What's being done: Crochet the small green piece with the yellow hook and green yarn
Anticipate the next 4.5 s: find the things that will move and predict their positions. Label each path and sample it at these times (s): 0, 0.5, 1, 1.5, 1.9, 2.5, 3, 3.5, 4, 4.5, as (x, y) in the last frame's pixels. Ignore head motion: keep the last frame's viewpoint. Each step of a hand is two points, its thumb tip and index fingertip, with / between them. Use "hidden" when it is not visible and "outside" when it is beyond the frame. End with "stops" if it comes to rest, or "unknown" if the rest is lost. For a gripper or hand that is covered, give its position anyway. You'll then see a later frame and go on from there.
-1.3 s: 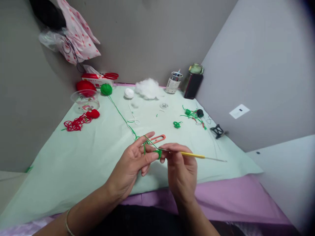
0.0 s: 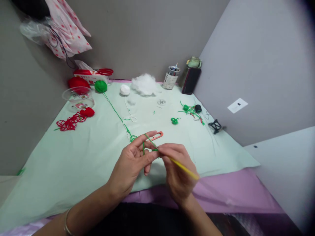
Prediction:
yellow crochet hook: (183, 168) (190, 153) (188, 145) (192, 175) (195, 153) (191, 153) (190, 144) (171, 185) (187, 161) (186, 148)
left hand: (164, 151)/(160, 132) (162, 150)/(161, 137) (160, 147)/(162, 138) (160, 151)/(157, 135) (161, 147)/(161, 136) (161, 148)/(162, 136) (162, 150)/(163, 138) (163, 150)/(162, 134) (165, 150)/(162, 135) (166, 153)/(165, 144)
right hand: (162, 156)/(156, 150) (169, 148)/(162, 145) (176, 144)/(167, 146) (166, 162)/(158, 156) (177, 148)/(168, 149) (172, 148)/(166, 147) (180, 143)/(172, 147) (160, 159)/(153, 153) (165, 152)/(160, 147) (170, 147)/(164, 146)

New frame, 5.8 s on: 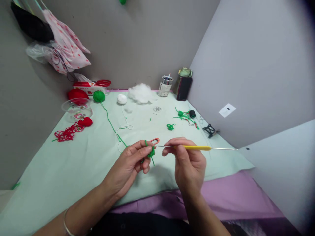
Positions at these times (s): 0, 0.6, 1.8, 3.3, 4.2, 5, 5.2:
yellow crochet hook: (195, 147) (192, 148) (175, 134) (140, 144) (140, 147) (143, 147) (143, 150)
small green crochet piece: (151, 151) (151, 152) (145, 144) (139, 130) (137, 132) stops
left hand: (156, 144)/(155, 148) (156, 145)/(156, 149) (149, 139)/(149, 138) (142, 128)/(139, 129) (140, 131)/(137, 132) (136, 128)/(138, 125) (136, 129)/(138, 126)
right hand: (177, 144)/(170, 144) (174, 145)/(167, 146) (160, 135)/(155, 135) (140, 121)/(144, 127) unknown

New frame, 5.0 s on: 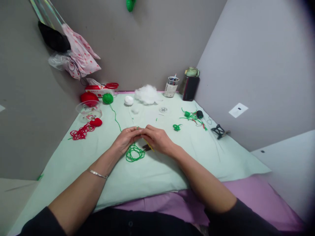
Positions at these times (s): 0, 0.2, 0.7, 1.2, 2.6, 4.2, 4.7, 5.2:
right hand: (143, 135)/(140, 137) (146, 132)/(145, 134) (145, 131)/(146, 132) (145, 133)/(146, 133) (146, 131)/(141, 128) (147, 132)/(146, 132) stops

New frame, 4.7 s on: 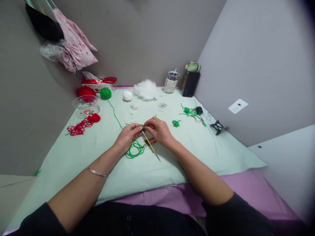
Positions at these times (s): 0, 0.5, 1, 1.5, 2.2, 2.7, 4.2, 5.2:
left hand: (142, 124)/(144, 122) (143, 124)/(144, 122) (143, 125)/(144, 122) (143, 125)/(144, 123) (141, 123)/(142, 125) (147, 128)/(143, 125) (144, 129)/(142, 126) (147, 129)/(144, 129)

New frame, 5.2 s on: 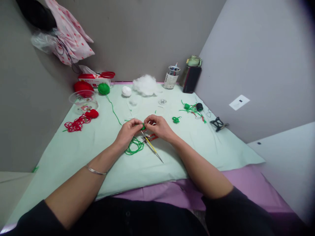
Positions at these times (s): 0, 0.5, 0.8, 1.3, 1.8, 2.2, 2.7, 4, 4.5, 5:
left hand: (146, 125)/(143, 125) (141, 119)/(143, 119) (143, 121)/(144, 122) (145, 125)/(144, 125) (142, 124)/(139, 124) (141, 120)/(140, 122) (143, 124)/(141, 125) (147, 124)/(142, 126) (144, 124)/(139, 123) (146, 127)/(141, 124)

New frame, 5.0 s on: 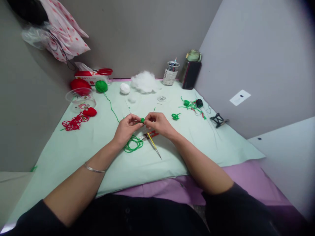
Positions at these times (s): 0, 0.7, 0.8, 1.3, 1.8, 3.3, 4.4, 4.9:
yellow crochet hook: (152, 142) (152, 142) (152, 142) (152, 142) (152, 142) (152, 142) (155, 136) (168, 129)
small green crochet piece: (142, 121) (141, 122) (142, 122) (142, 122) (143, 122) (140, 120) (142, 121) (158, 130)
red-orange thread snips: (151, 134) (151, 134) (151, 134) (151, 134) (151, 134) (149, 120) (162, 114) (162, 114)
left hand: (145, 125)/(140, 121) (142, 120)/(138, 122) (143, 120)/(138, 122) (143, 121)/(137, 120) (144, 122)/(142, 121) (142, 119)/(136, 117) (144, 120)/(141, 117) (157, 134)/(156, 133)
right hand: (144, 122)/(145, 124) (144, 122)/(145, 124) (145, 121)/(146, 122) (145, 120)/(146, 121) (145, 119)/(145, 120) (146, 119)/(148, 127) (159, 140)/(153, 139) (158, 132)/(160, 135)

